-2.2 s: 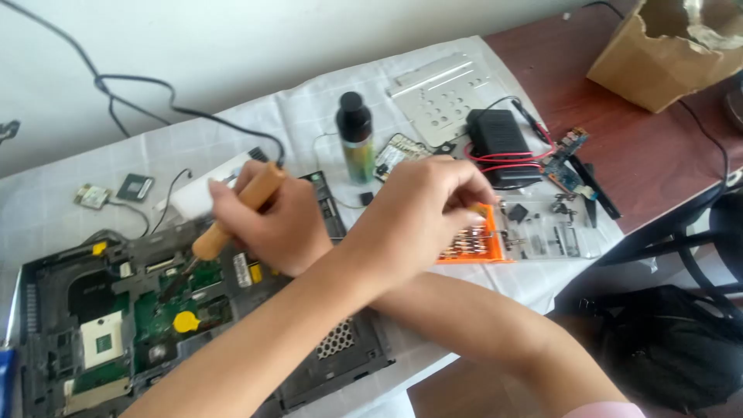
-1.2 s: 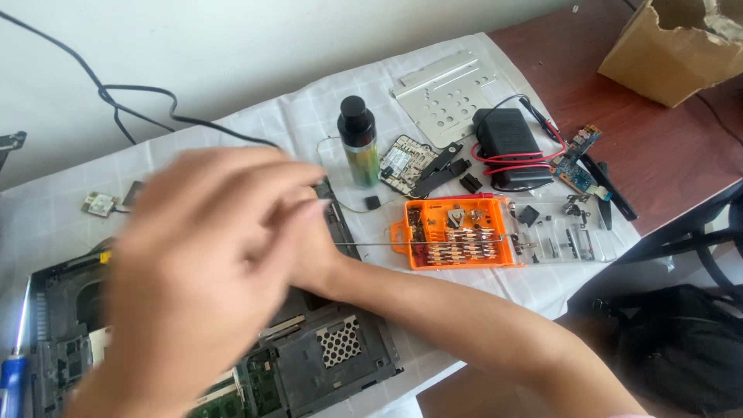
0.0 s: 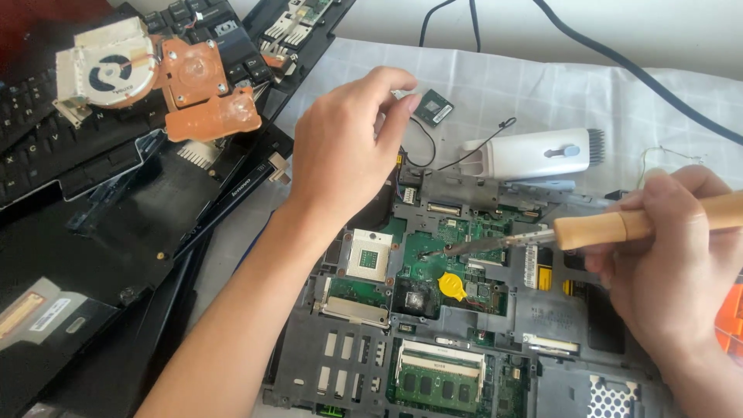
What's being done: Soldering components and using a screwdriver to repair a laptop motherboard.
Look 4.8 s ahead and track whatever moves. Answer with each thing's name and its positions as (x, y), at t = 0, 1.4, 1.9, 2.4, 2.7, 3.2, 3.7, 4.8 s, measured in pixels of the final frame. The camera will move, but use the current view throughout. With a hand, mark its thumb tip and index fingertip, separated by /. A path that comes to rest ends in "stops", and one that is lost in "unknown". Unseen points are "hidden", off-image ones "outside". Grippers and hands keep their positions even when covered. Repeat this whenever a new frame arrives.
soldering iron with wooden handle: (604, 229) (601, 230) (604, 229) (605, 228) (616, 226) (628, 227) (643, 239) (740, 248)
left hand: (411, 99)/(411, 88) (408, 96)/(406, 84) (408, 95)/(406, 84) (414, 84)/(414, 71) (414, 79)/(414, 63) (391, 43)/(373, 3) (335, 32)/outside (339, 48)/(346, 15)
right hand: (652, 186)/(646, 219) (656, 184)/(643, 217) (652, 186)/(644, 215) (652, 183)/(651, 220) (668, 181)/(653, 217) (670, 184)/(666, 224) (689, 201)/(693, 229) outside

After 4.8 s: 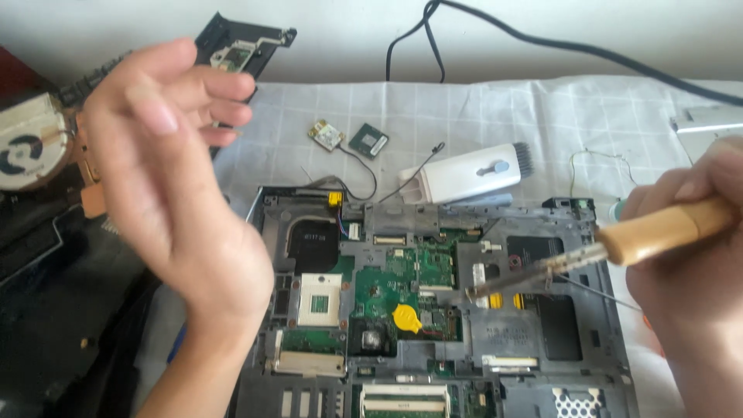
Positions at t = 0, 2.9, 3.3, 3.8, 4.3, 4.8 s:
soldering iron with wooden handle: (656, 230) (86, 181) (153, 186) (195, 194) (213, 193) (257, 187)
small amber lump of rosin: hidden hidden (482, 225) (572, 249) (656, 271) (488, 224)
left hand: (150, 112)/(184, 66) (23, 137)/(109, 158) (119, 152)/(149, 160) (162, 157)/(183, 171) (188, 157)/(205, 171) (248, 162)/(262, 171)

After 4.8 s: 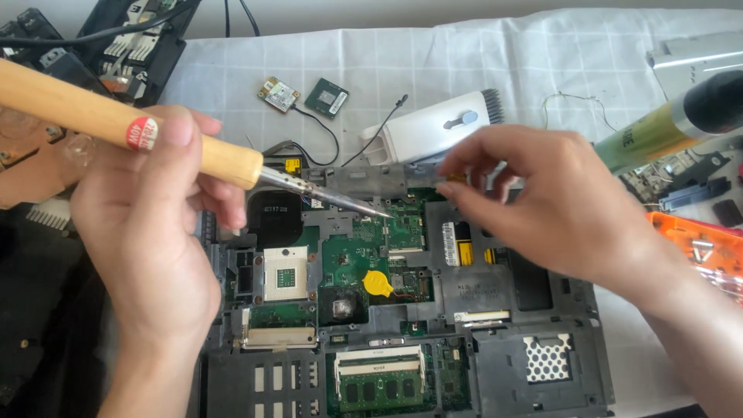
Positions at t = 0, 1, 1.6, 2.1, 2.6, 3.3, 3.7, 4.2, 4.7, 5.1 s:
soldering iron with wooden handle: (203, 153) (241, 163) (249, 164) (252, 166) (258, 169) (263, 171) (263, 171) (268, 175) stops
small amber lump of rosin: (455, 178) (410, 204) (405, 214) (407, 216) (408, 221) stops
left hand: (186, 125)/(210, 136) (227, 133)/(245, 143) (241, 138)/(252, 147) (245, 141)/(252, 154) (254, 144)/(264, 152) (256, 146)/(266, 153) (258, 146)/(264, 153) (266, 149)/(269, 156) (256, 150)/(263, 156) (262, 152)/(263, 159)
right hand: (451, 190)/(446, 178) (423, 208)/(412, 191) (413, 218)/(415, 213) (412, 218)/(420, 218) (413, 217)/(423, 224) (415, 218)/(425, 224) (416, 218)/(424, 224) (423, 216)/(423, 217) (426, 217)/(419, 213) (421, 221)/(417, 212)

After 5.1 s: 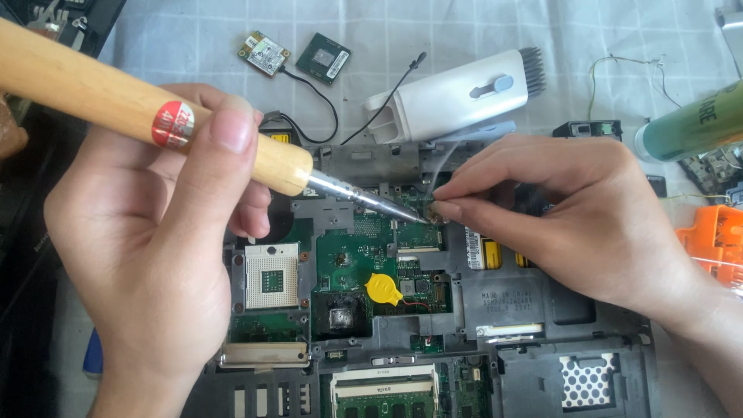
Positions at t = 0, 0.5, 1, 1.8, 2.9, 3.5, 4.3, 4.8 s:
soldering iron with wooden handle: (246, 154) (246, 154) (246, 153) (246, 152) (252, 151) (254, 154) (211, 160) (205, 145)
small amber lump of rosin: (434, 212) (431, 212) (431, 212) (457, 183) (456, 186) (461, 182) outside outside
left hand: (237, 120)/(240, 129) (235, 118)/(236, 129) (234, 119)/(238, 127) (241, 118)/(240, 126) (251, 118)/(248, 128) (245, 123)/(247, 127) (189, 127)/(207, 128) (181, 114)/(197, 119)
right hand: (448, 212)/(442, 200) (449, 213)/(436, 192) (449, 212)/(436, 190) (470, 174)/(463, 152) (471, 175)/(460, 157) (476, 173)/(465, 153) outside outside

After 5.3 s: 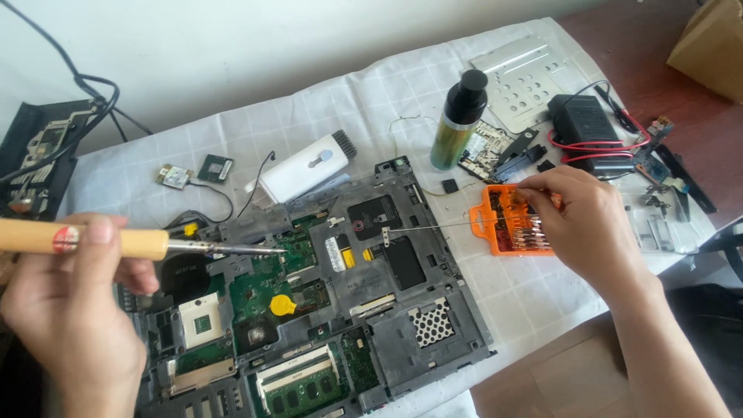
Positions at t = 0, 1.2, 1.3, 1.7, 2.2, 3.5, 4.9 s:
soldering iron with wooden handle: (122, 243) (143, 237) (144, 237) (136, 238) (111, 239) (339, 131) (362, 141)
left hand: (103, 225)/(118, 228) (139, 226)/(149, 227) (138, 226)/(152, 226) (135, 226)/(145, 224) (115, 228)/(134, 235) (11, 276)/outside (136, 207)/(130, 206)
right hand: (530, 191)/(520, 190) (294, 194)/(294, 186) (295, 192)/(295, 184) (299, 183)/(299, 181) (302, 180)/(301, 178) (324, 44)/(323, 91) (374, 91)/(374, 107)

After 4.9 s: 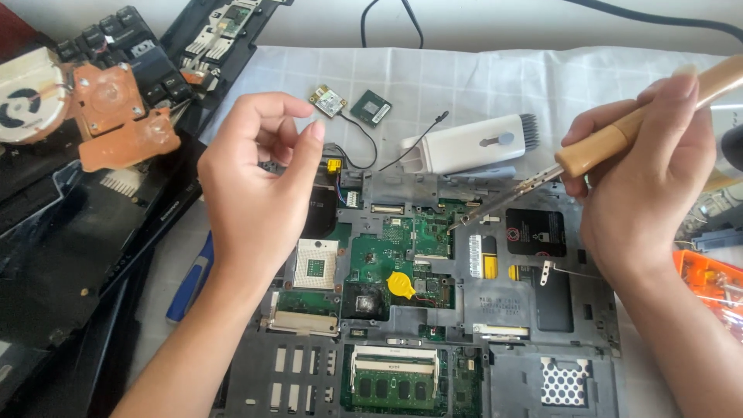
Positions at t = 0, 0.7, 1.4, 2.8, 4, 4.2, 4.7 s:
soldering iron with wooden handle: (601, 145) (597, 151) (610, 183) (610, 186) stops
left hand: (312, 124)/(310, 120) (319, 125)/(318, 122) (320, 124)/(318, 120) (324, 126)/(321, 120) (330, 130)/(327, 124) stops
right hand: (691, 84)/(642, 107) (683, 90)/(637, 111) (737, 144)/(679, 136) (737, 143)/(680, 152) (728, 146)/(682, 140) (728, 148)/(681, 137) (730, 149)/(679, 144)

